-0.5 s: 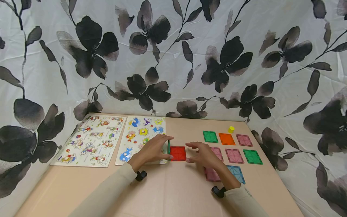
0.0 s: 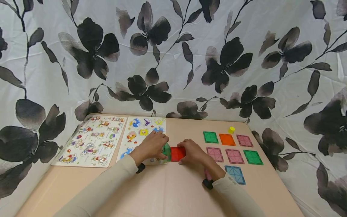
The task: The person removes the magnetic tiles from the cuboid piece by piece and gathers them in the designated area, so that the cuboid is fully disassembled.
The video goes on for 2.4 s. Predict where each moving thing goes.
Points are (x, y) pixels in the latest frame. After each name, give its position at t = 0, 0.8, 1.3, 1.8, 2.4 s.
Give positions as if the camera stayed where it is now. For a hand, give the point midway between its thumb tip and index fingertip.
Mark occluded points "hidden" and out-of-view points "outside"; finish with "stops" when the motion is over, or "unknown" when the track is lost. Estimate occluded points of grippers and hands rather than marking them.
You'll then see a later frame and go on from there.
red square magnetic tile: (178, 154) (188, 154) (206, 156) (226, 160) (244, 166)
green square magnetic tile: (166, 152) (173, 152) (184, 154) (188, 162) (189, 168)
left hand: (167, 151) (172, 153) (182, 156) (187, 163) (188, 168)
right hand: (177, 155) (187, 157) (205, 158) (225, 161) (242, 168)

